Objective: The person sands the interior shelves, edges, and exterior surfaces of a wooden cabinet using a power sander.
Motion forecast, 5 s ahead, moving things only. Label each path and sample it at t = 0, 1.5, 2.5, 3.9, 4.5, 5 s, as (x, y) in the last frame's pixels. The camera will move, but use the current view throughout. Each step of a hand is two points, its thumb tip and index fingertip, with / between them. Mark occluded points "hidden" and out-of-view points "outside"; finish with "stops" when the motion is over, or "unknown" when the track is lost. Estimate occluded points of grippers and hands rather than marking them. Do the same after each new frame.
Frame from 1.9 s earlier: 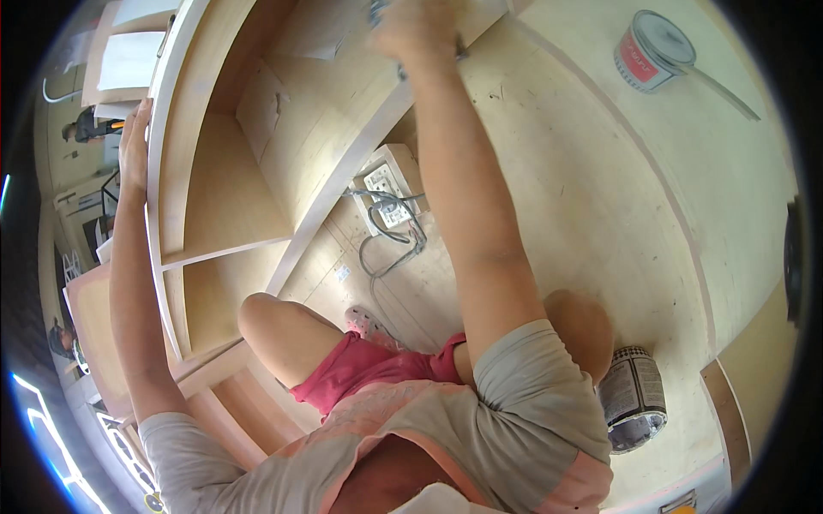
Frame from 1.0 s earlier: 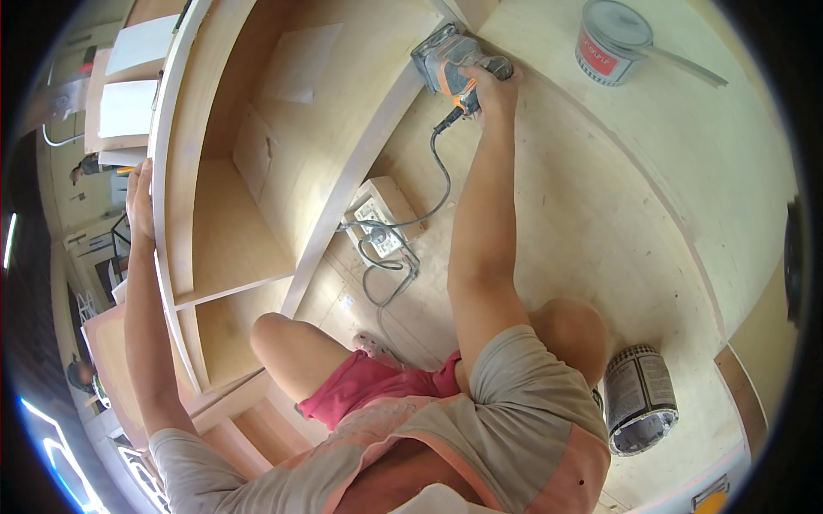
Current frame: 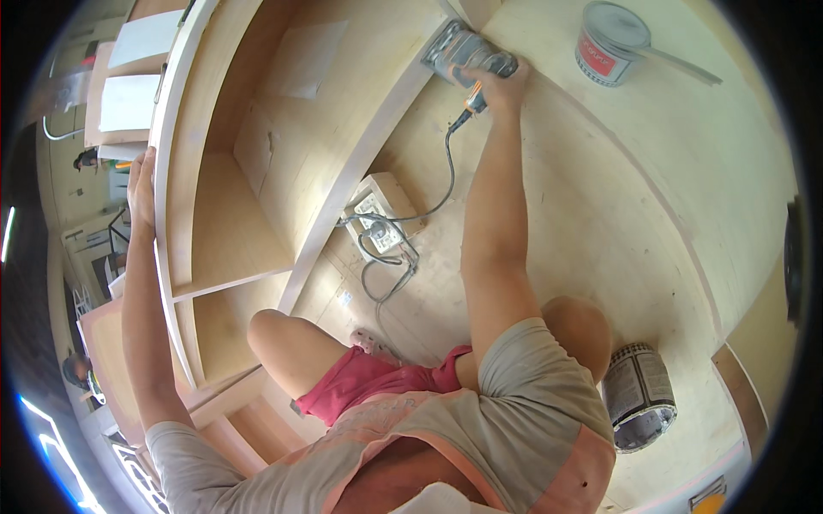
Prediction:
grey and orange power sander: (465, 58) (461, 62) (463, 62) (454, 48) outside outside
left hand: (148, 151)/(157, 151) (148, 153)/(156, 154) (149, 151)/(156, 152) (151, 152)/(153, 153) (164, 139)/(165, 147) (175, 132)/(173, 137)
right hand: (465, 69)/(508, 58) (466, 92)/(490, 54) (469, 61)/(501, 62) (467, 52)/(485, 53) outside outside

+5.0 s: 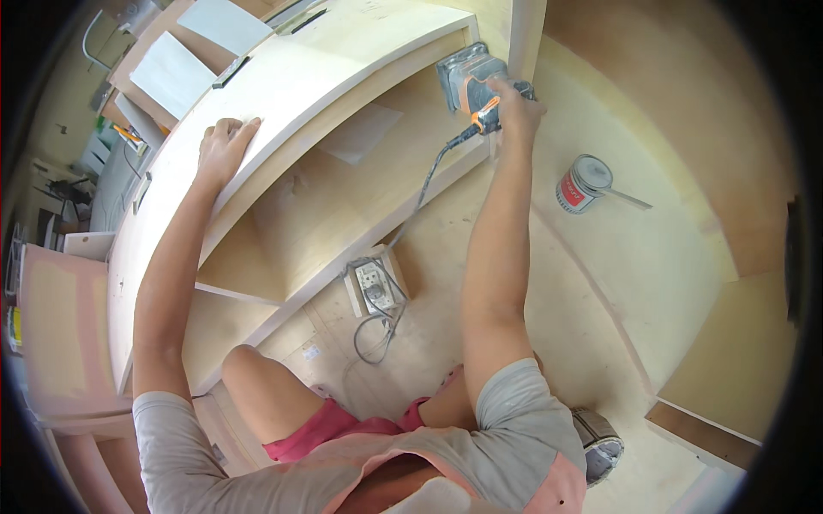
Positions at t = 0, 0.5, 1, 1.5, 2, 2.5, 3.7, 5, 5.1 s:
grey and orange power sander: (478, 82) (491, 41) (416, 39) (155, 238) (136, 284) (144, 261) (156, 307) (181, 264) (176, 265)
left hand: (257, 122)/(238, 126) (270, 120)/(248, 122) (299, 177)/(287, 157) (233, 361)/(223, 338) (206, 397)/(203, 377) (215, 428)/(223, 401) outside (303, 504)/(319, 499) (305, 512)/(321, 507)
right hand: (493, 82)/(524, 101) (501, 50)/(525, 53) (384, 15)/outside (126, 232)/(130, 205) (112, 279)/(108, 252) (131, 243)/(128, 210) (156, 314)/(153, 262) (183, 261)/(174, 229) (180, 262)/(170, 234)

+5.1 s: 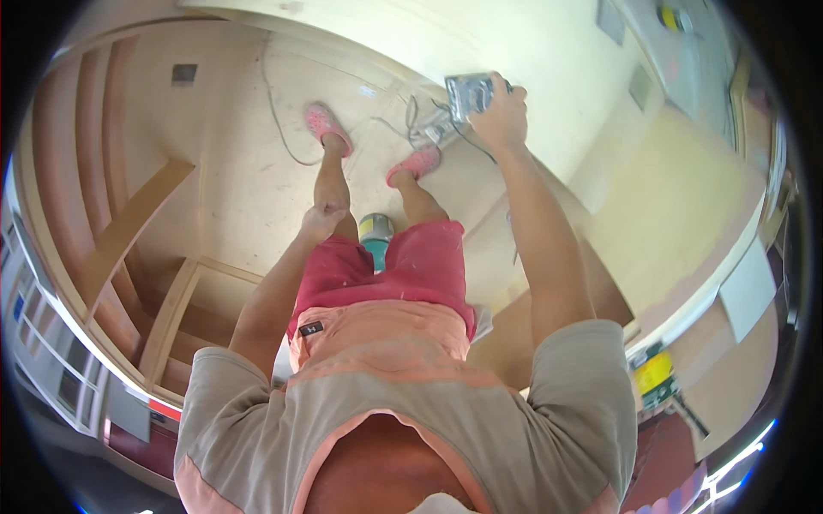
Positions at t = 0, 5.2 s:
grey and orange power sander: (473, 96) (429, 32)
right hand: (480, 113)/(493, 77) (426, 41)/(462, 5)

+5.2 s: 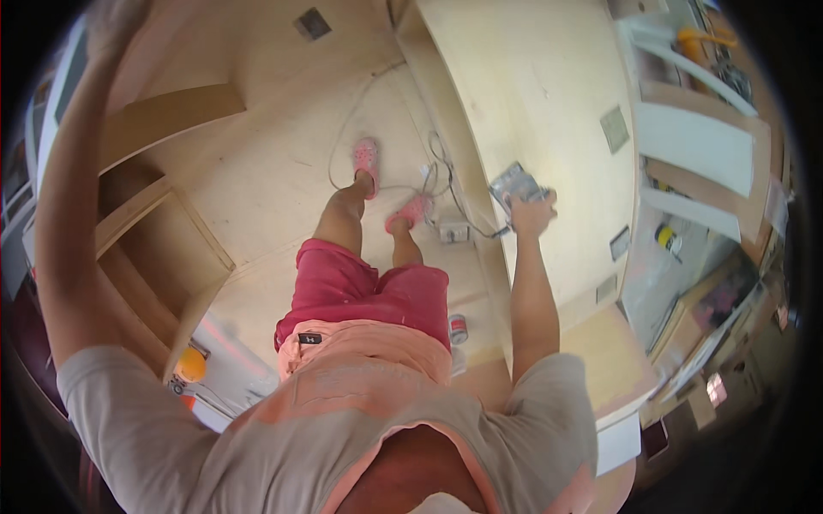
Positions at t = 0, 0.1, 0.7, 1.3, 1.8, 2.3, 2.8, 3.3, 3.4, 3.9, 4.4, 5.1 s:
grey and orange power sander: (518, 189) (515, 185) (470, 90) (515, 26) (557, 3) (539, 17) (514, 38) (584, 99) (566, 118) (534, 125) (505, 117) (615, 102)
light grey extension cable: (347, 118) (347, 118) (347, 118) (347, 118) (347, 118) (347, 118) (410, 68) (398, 32) (400, 25) (376, 17) (548, 33) (527, 75)
right hand: (513, 195)/(551, 188) (511, 188)/(551, 188) (465, 103)/(503, 79) (521, 29)/(548, 12) (559, 1)/outside (584, 7)/outside (537, 40)/(553, 7) (589, 98)/(619, 99) (573, 120)/(601, 113) (534, 140)/(571, 124) (497, 128)/(536, 113) (622, 105)/(641, 107)

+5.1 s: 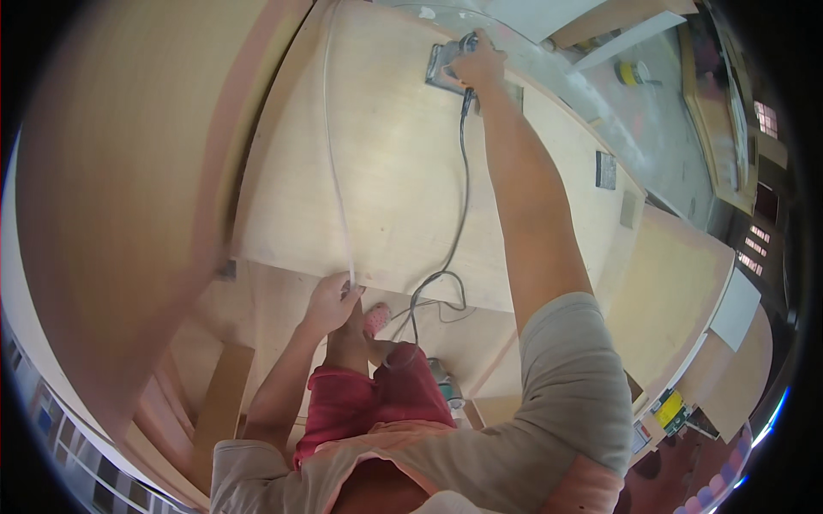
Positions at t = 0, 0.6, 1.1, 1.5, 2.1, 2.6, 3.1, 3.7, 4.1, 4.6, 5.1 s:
grey and orange power sander: (450, 64) (495, 145) (495, 199) (543, 201) (547, 270) (542, 195) (547, 278) (569, 247) (568, 232) (583, 294) (617, 230)
light grey extension cable: (345, 238) (385, 244) (447, 273) (548, 313) (527, 302) (497, 302) (512, 309) (533, 308) (546, 310) (649, 314) (623, 269)
left hand: (359, 286)/(355, 281) (373, 308)/(367, 298) (388, 294)/(369, 276) (425, 282)/(409, 278) (445, 309)/(437, 308) (439, 311)/(431, 304) (442, 312)/(436, 310) (441, 284)/(428, 289) (445, 280)/(436, 287) (512, 279)/(513, 255) (500, 269)/(497, 245)
right hand: (458, 59)/(474, 31) (494, 155)/(525, 123) (489, 218)/(513, 180) (538, 207)/(565, 183) (544, 281)/(570, 262) (556, 197)/(573, 170) (540, 292)/(571, 273) (563, 260)/(586, 236) (568, 239)/(583, 214) (577, 305)/(600, 292) (613, 239)/(632, 220)

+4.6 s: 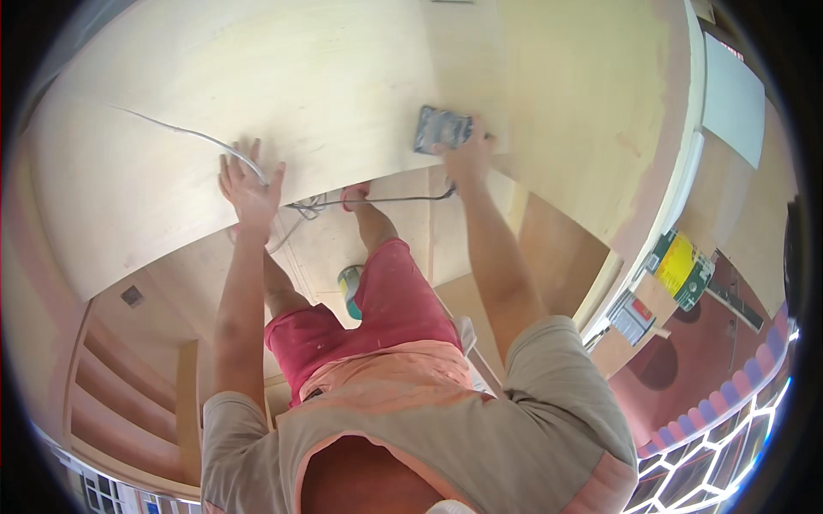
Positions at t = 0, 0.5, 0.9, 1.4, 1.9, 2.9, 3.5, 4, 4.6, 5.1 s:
grey and orange power sander: (444, 131) (471, 25) outside outside (434, 37) hidden (499, 155) (449, 143) (432, 228) (389, 255)
light grey extension cable: (235, 152) (229, 149) (233, 141) (235, 141) (241, 148) (239, 147) (238, 146) (216, 209) (240, 349) (273, 339)
left hand: (283, 169)/(261, 145) (278, 163)/(245, 144) (282, 159)/(255, 140) (286, 159)/(261, 151) (284, 161)/(260, 145) (279, 158)/(253, 142) (277, 154)/(248, 146) (260, 220)/(251, 230) (269, 359)/(267, 367) (297, 342)/(301, 346)
right hand: (439, 150)/(476, 119) (470, 39)/(491, 4) outside outside (439, 53)/(464, 13) (456, 36)/outside (500, 171)/(527, 145) (456, 158)/(483, 126) (440, 244)/(460, 216) (402, 273)/(414, 243)

